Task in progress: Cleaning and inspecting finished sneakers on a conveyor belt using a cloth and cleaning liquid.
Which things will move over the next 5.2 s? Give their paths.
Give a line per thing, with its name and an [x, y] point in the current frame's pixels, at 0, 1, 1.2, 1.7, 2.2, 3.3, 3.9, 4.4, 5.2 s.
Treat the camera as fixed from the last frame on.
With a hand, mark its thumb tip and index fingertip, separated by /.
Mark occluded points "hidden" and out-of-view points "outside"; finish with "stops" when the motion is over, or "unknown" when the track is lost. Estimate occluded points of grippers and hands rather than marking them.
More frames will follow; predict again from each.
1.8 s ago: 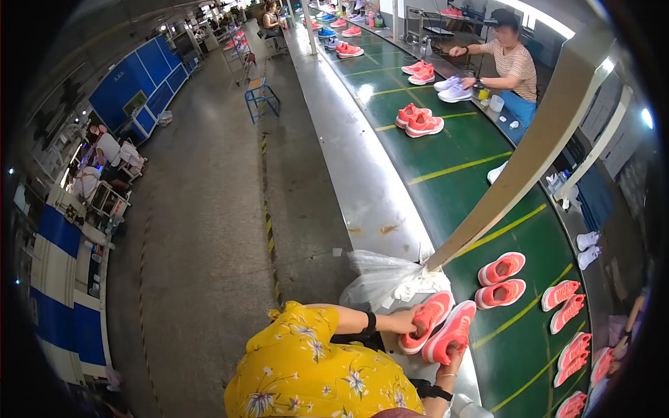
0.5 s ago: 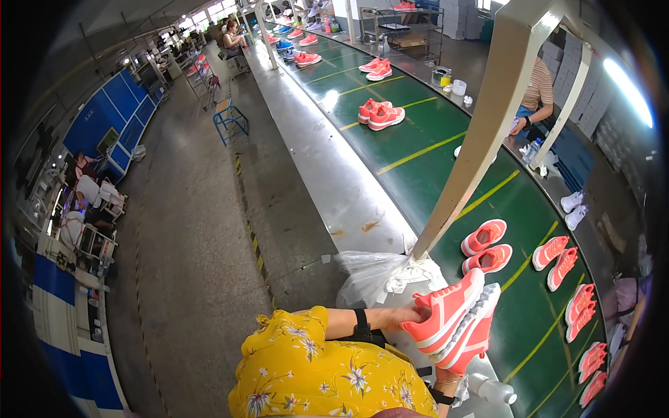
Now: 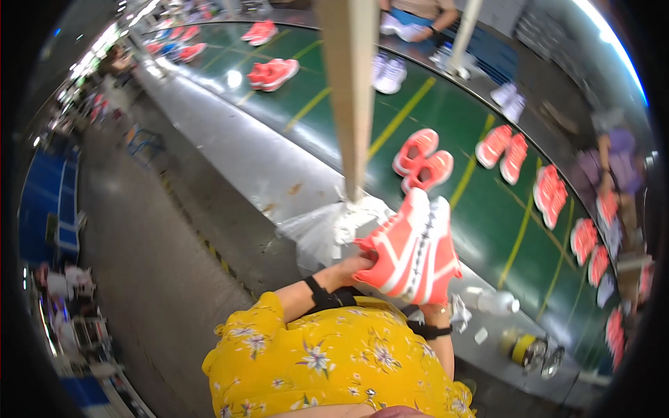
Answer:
coral sneaker with white sole: [395, 242] [397, 244] [395, 244] [404, 244] [413, 245] [398, 256] [404, 251] stops
coral sneaker with white sole: [436, 253] [436, 269] [438, 270] [445, 272] [443, 268] [423, 269] [431, 268] [425, 275] [423, 274]
small white cloth: [460, 312] [460, 312] [460, 312] [460, 312] [460, 312] [460, 312] [458, 306] [461, 266] [457, 259]
left hand: [379, 267]/[392, 255] [377, 264]/[386, 253] [376, 259]/[384, 241] [389, 269]/[393, 230] [393, 266]/[401, 235] [387, 259]/[386, 244] [417, 295]/[440, 296] [422, 302]/[432, 302] [421, 304]/[430, 304]
right hand: [440, 291]/[429, 278] [448, 288]/[439, 273] [445, 292]/[442, 275] [439, 292]/[462, 272] [437, 292]/[456, 275] [425, 282]/[442, 274] [455, 308]/[460, 303] [453, 269]/[455, 268] [445, 264]/[446, 265]

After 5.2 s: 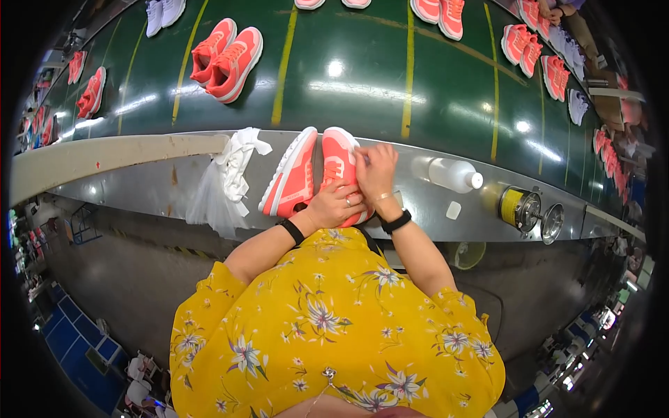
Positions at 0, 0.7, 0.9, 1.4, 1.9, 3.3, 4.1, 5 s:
coral sneaker with white sole: [292, 173] [292, 173] [292, 173] [292, 173] [292, 173] [300, 174] [294, 167] [281, 154]
coral sneaker with white sole: [342, 169] [342, 170] [342, 168] [359, 173] stops
small white cloth: [358, 150] [358, 161] [354, 138] [366, 186] [327, 204] [476, 185] [477, 181] hidden
translucent white plastic bottle: [454, 175] [454, 175] [454, 175] [454, 175] [454, 175] [454, 175] [451, 173] [471, 165]
left hand: [354, 211]/[365, 206] [354, 210]/[362, 206] [358, 208]/[366, 203] [353, 192]/[355, 176] [319, 183]/[321, 179] [298, 173]/[288, 143] [301, 164]/[290, 141] [280, 141]/[320, 137]
right hand: [357, 152]/[359, 152] [358, 161]/[360, 160] [356, 136]/[358, 137] [375, 177]/[373, 173] [341, 189]/[335, 180] [475, 182]/[476, 175] [473, 177]/[481, 171] [483, 188]/[475, 181]

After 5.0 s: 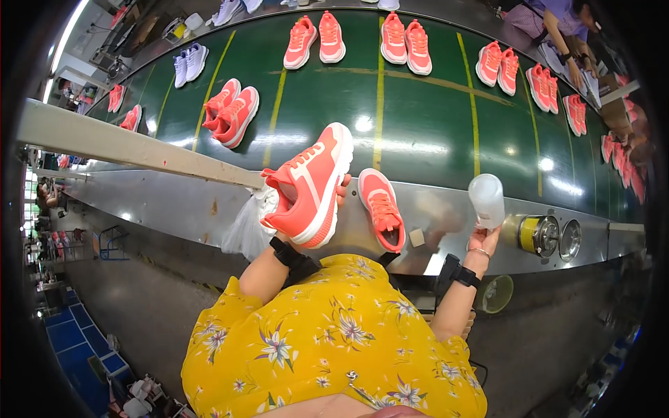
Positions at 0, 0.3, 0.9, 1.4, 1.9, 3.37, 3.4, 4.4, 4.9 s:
coral sneaker with white sole: [310, 186] [301, 189] [308, 187] [325, 188] [348, 205] [339, 165] [335, 152] [274, 104] [274, 104]
coral sneaker with white sole: [382, 210] [382, 210] [382, 210] [382, 210] [382, 210] [378, 166] [375, 154] [306, 105] [306, 105]
coral sneaker with white sole: [393, 39] [393, 39] [393, 39] [393, 39] [393, 39] [393, 39] [393, 39] [370, 29] [370, 47]
coral sneaker with white sole: [418, 47] [418, 47] [418, 47] [418, 47] [418, 47] [418, 47] [418, 47] [394, 45] [393, 62]
translucent white plastic bottle: [487, 201] [493, 203] [501, 205] [490, 198] [483, 198] [476, 213] [475, 214] [482, 202] [504, 214]
left hand: [310, 176]/[344, 174] [303, 178]/[336, 174] [308, 172]/[337, 168] [302, 169]/[328, 168] [332, 186]/[345, 187] [379, 192]/[366, 176] [376, 177]/[362, 162] [391, 47]/[383, 22] [383, 66]/[377, 40]
right hand: [500, 220]/[492, 215] [493, 220]/[484, 214] [494, 214]/[486, 207] [492, 213]/[483, 206] [490, 216]/[481, 209] [493, 227]/[485, 220] [494, 228]/[486, 222] [497, 213]/[511, 216] [505, 219]/[519, 224]

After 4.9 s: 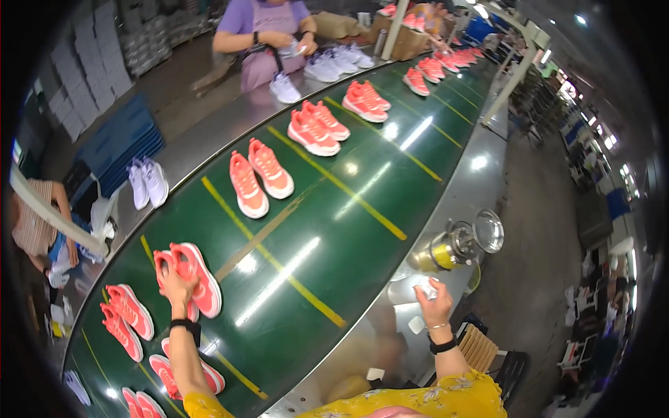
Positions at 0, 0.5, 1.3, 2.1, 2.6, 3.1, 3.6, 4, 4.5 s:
coral sneaker with white sole: [171, 282] [272, 357] outside stops
coral sneaker with white sole: [198, 279] [305, 385] [317, 401] [324, 393] [327, 389] [326, 382] [352, 372] [352, 368] [349, 362]
small white cloth: [429, 287] [421, 280] [391, 330] [320, 378] [313, 372] [315, 344] [322, 378] [323, 371] [326, 376]
left hand: [197, 279]/[171, 258] [278, 392]/[281, 378] [349, 412]/[334, 408] [366, 402]/[355, 406] [369, 399]/[358, 402] [360, 405]/[356, 399] [385, 387]/[382, 383] [381, 382]/[378, 376] [384, 379]/[381, 372]
right hand: [415, 290]/[430, 281] [417, 285]/[424, 275] [390, 325]/[388, 320] [323, 380]/[321, 378] [315, 373]/[313, 370] [303, 346]/[302, 344] [322, 373]/[316, 373] [327, 366]/[320, 370] [343, 389]/[339, 393]

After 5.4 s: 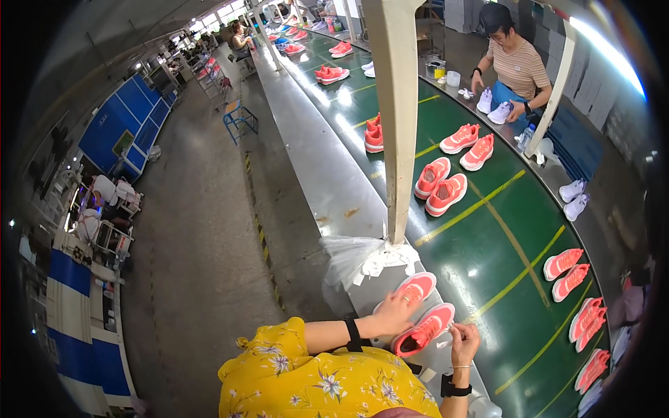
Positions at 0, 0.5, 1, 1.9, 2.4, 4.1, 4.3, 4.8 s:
coral sneaker with white sole: [409, 296] [410, 303] [435, 338] [445, 363] [445, 364] [453, 360] [453, 361] [448, 363]
small white cloth: [447, 334] [447, 330] [475, 331] [459, 365] [469, 358] hidden [487, 364] [485, 357]
left hand: [412, 325]/[423, 306] [411, 308]/[411, 282] [438, 342]/[443, 314] [441, 370]/[456, 349] [438, 373]/[457, 352] [444, 379]/[456, 373] stops
right hand: [453, 329]/[454, 327] [452, 326]/[454, 323] [481, 330]/[479, 328] [464, 365]/[466, 363] [470, 359]/[471, 358] [471, 358]/[471, 356] [488, 364]/[490, 362] [484, 360]/[485, 358]

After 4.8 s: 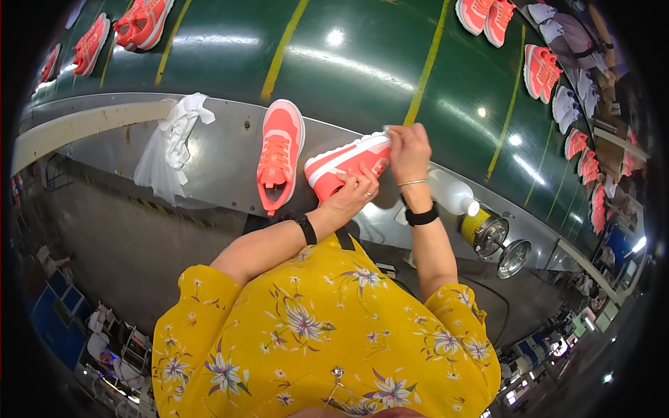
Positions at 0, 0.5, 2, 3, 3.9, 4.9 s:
coral sneaker with white sole: [348, 164] [345, 168] [353, 164] [362, 160] [352, 145] [253, 102]
small white cloth: [388, 130] hidden [395, 134] hidden [418, 128] [284, 149]
left hand: [361, 190]/[369, 174] [363, 191]/[371, 172] [365, 190]/[373, 169] [368, 189]/[383, 173] [358, 156]/[359, 133] [219, 85]/[239, 88]
right hand: [391, 134]/[390, 131] [380, 131]/[380, 129] [398, 135]/[396, 133] [334, 175]/[330, 173] [426, 123]/[426, 115] [292, 153]/[283, 142]

